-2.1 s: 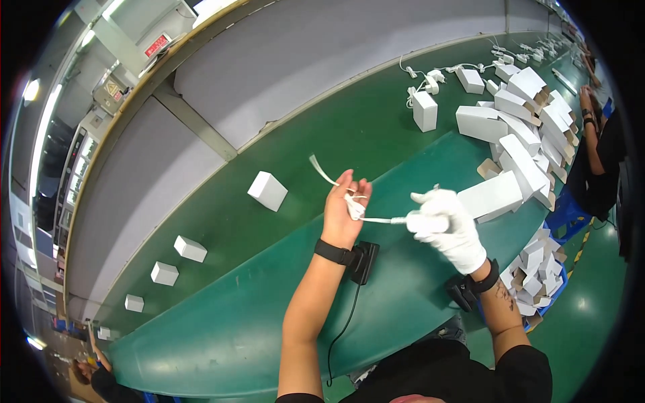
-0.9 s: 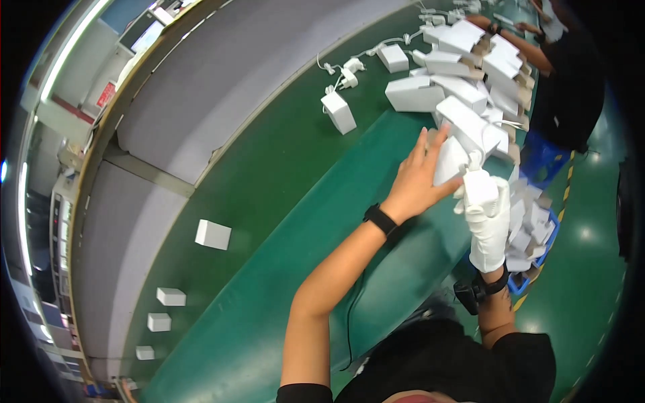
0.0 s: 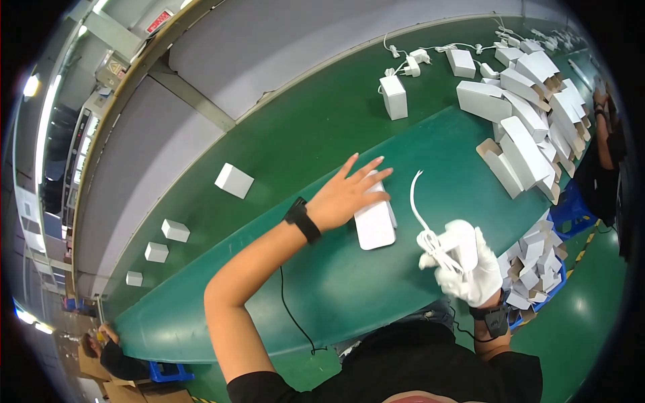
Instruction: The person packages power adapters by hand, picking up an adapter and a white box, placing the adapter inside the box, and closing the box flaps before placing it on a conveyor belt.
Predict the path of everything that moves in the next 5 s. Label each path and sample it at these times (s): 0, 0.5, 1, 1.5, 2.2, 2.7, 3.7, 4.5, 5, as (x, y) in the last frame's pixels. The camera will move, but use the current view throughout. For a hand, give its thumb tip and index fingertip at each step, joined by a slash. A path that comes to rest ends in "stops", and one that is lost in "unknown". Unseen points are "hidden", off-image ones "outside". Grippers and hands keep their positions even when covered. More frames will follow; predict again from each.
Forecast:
white power adapter with cable: (460, 245) (409, 245) (371, 222) (335, 202) (350, 171) hidden hidden hidden hidden
white cardboard box: (374, 214) (347, 218) (363, 224) (332, 204) (355, 182) (357, 186) (373, 199) (373, 209) (373, 207)
left hand: (363, 195)/(391, 184) (342, 247)/(346, 202) (366, 253)/(369, 205) (341, 221)/(339, 180) (350, 187)/(338, 156) (354, 188)/(351, 163) (382, 203)/(361, 162) (382, 213)/(369, 172) (382, 212)/(368, 169)
right hand: (479, 225)/(439, 227) (419, 222)/(385, 237) (381, 237)/(376, 222) (365, 201)/(360, 160) (358, 187)/(362, 149) (366, 189)/(363, 161) (375, 183)/(368, 166) (379, 185)/(368, 175) (379, 187)/(369, 174)

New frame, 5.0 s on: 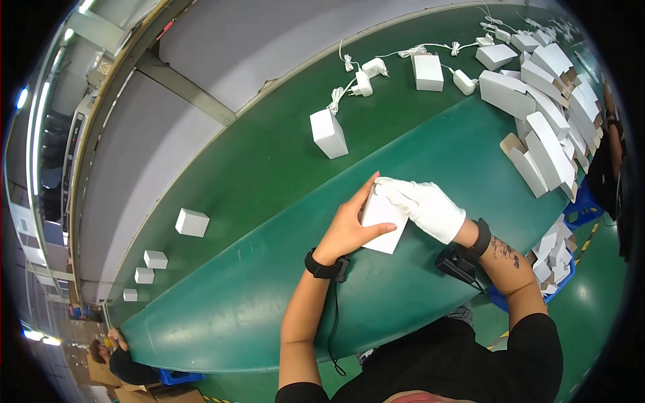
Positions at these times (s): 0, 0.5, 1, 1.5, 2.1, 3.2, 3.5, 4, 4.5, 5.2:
white cardboard box: (384, 220) (383, 220) (382, 218) (384, 213) (389, 209) (381, 196) (393, 186) (404, 175) (414, 166) (271, 177)
left hand: (396, 228)/(377, 173) (396, 229)/(380, 174) (395, 225)/(381, 172) (389, 213)/(365, 160) (401, 219)/(380, 161) (373, 195)/(366, 180) (371, 188)/(378, 175) (378, 179)/(391, 170) (402, 200)/(409, 165) (258, 187)/(236, 176)
right hand: (394, 198)/(380, 181) (395, 198)/(382, 184) (394, 209)/(385, 182) (399, 199)/(382, 171) (399, 195)/(385, 176) (377, 221)/(378, 179) (385, 210)/(387, 170) (394, 202)/(394, 167) (406, 193)/(408, 158) (371, 123)/(364, 103)

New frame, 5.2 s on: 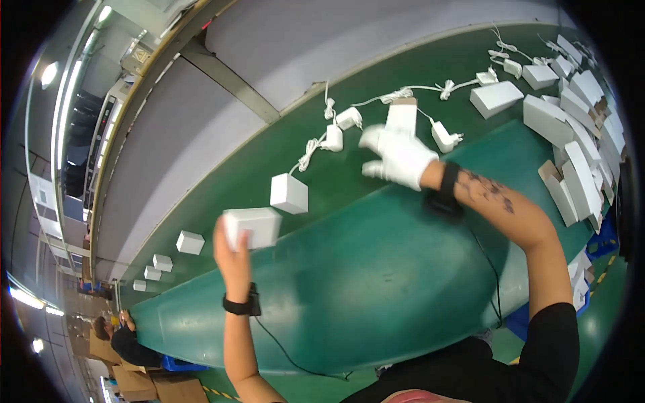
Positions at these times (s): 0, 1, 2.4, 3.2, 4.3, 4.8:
white cardboard box: (252, 228) (237, 220) stops
white power adapter with cable: (333, 138) (344, 145) (471, 159) (506, 176) (481, 188) hidden
white power adapter with cable: (349, 118) (460, 139) (560, 157) stops
white cardboard box: (401, 117) (401, 117) (401, 117) (415, 173) (460, 191) (439, 173)
left hand: (246, 230)/(228, 215) (352, 159)/(333, 147) (434, 114)/(442, 110) (391, 192)/(393, 155) (468, 214)/(454, 178) (452, 186)/(430, 159)
right hand: (369, 171)/(365, 146) (520, 128)/(528, 119) (461, 183)/(454, 160) (507, 197)/(495, 180) (480, 203)/(471, 182) (459, 174)/(455, 170)

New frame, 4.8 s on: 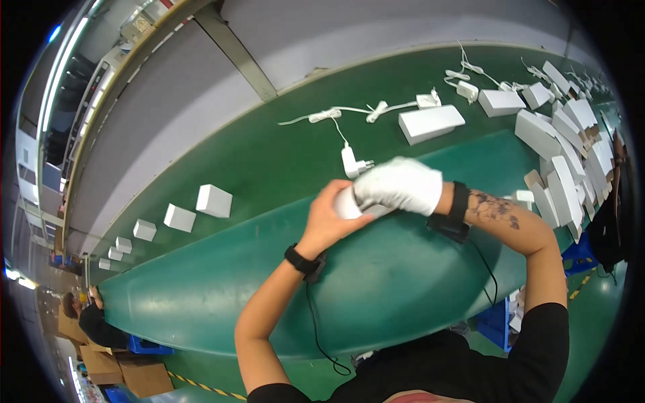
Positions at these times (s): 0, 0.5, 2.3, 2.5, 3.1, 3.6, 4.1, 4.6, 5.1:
white cardboard box: (353, 204) (273, 171) stops
white power adapter with cable: (352, 162) (345, 149) (497, 167) (504, 151) (535, 174) (467, 142) (401, 122) hidden hidden
white cardboard box: (430, 123) (430, 123) (430, 123) (430, 123) (425, 160) (481, 201) (406, 134) (341, 143) (341, 143)
white power adapter with cable: (428, 101) (428, 101) (428, 101) (428, 101) (428, 101) (428, 101) (428, 101) (404, 92) (487, 153)
left hand: (369, 216)/(352, 186) (271, 174)/(249, 162) (477, 139)/(486, 133) (490, 130)/(485, 120) (433, 182)/(423, 146) (478, 228)/(479, 177) (418, 139)/(388, 112) (387, 114)/(352, 99) (436, 121)/(449, 122)
right hand: (378, 205)/(374, 201) (352, 155)/(350, 150) (472, 178)/(479, 154) (493, 166)/(487, 149) (540, 185)/(504, 188) (500, 199)/(498, 188) (441, 122)/(434, 104) (392, 106)/(393, 88) (492, 174)/(483, 148)

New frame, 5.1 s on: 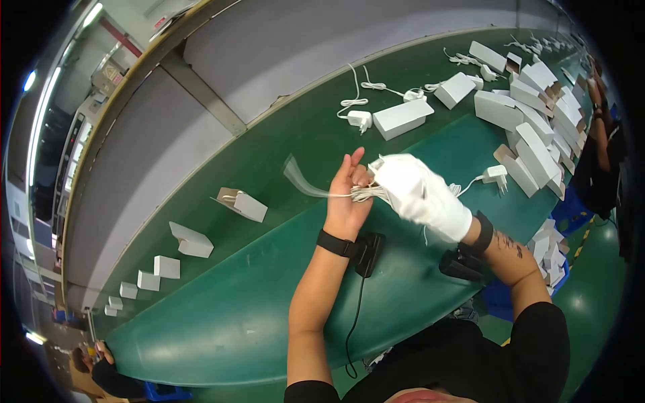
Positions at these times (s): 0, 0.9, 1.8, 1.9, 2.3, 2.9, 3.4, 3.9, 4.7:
white power adapter with cable: (395, 177) (527, 146) (442, 188) (436, 180) (428, 181) (437, 197) (484, 160) (459, 177) (492, 194)
white cardboard box: (401, 118) (393, 116) (381, 188) (393, 188) (396, 188) (404, 192) (378, 175) (386, 183) (379, 185)
left hand: (341, 154)/(360, 148) (411, 130)/(389, 106) (400, 215)/(381, 164) (406, 218)/(389, 164) (416, 215)/(401, 164) (417, 218)/(409, 176) (401, 193)/(379, 164) (427, 173)/(420, 151) (397, 208)/(374, 171)
right hand: (391, 207)/(383, 176) (526, 148)/(529, 134) (451, 190)/(431, 190) (444, 184)/(426, 184) (441, 187)/(425, 173) (454, 208)/(435, 197) (488, 179)/(476, 159) (472, 187)/(450, 178) (514, 181)/(485, 188)

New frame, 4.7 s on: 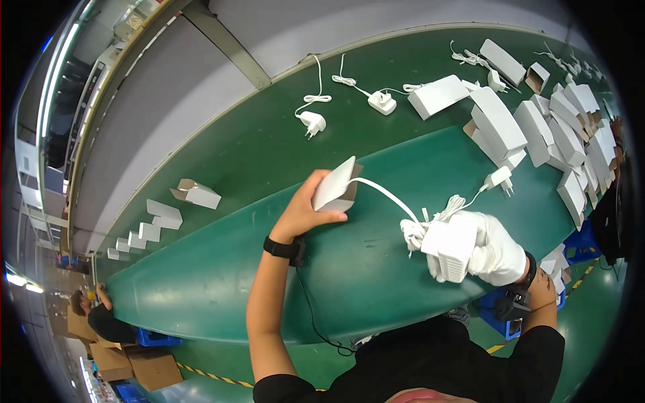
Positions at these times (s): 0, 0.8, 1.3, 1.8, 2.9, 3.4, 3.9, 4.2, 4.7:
white power adapter with cable: (448, 249) (445, 252) (409, 183) (281, 149) hidden hidden hidden hidden hidden
white cardboard box: (338, 188) (351, 188) (390, 193) (281, 153) (244, 175) stops
white power adapter with cable: (312, 122) (312, 122) (312, 122) (312, 122) (431, 156) (522, 148) (539, 159) (484, 163) hidden
white cardboard box: (437, 97) (437, 97) (437, 97) (437, 97) (437, 97) (437, 97) (436, 128) (454, 163) (430, 144)
left hand: (348, 220)/(337, 171) (366, 225)/(356, 170) (406, 225)/(394, 174) (303, 159)/(275, 136) (377, 111)/(408, 104) (455, 126)/(442, 87) (434, 152)/(428, 113) (450, 193)/(454, 146) (435, 161)/(420, 121)
right hand: (468, 259)/(436, 242) (461, 272)/(437, 239) (415, 195)/(407, 181) (328, 126)/(319, 120) (433, 174)/(432, 144) (505, 161)/(499, 142) (547, 173)/(508, 150) (481, 173)/(468, 153) (436, 148)/(426, 138)

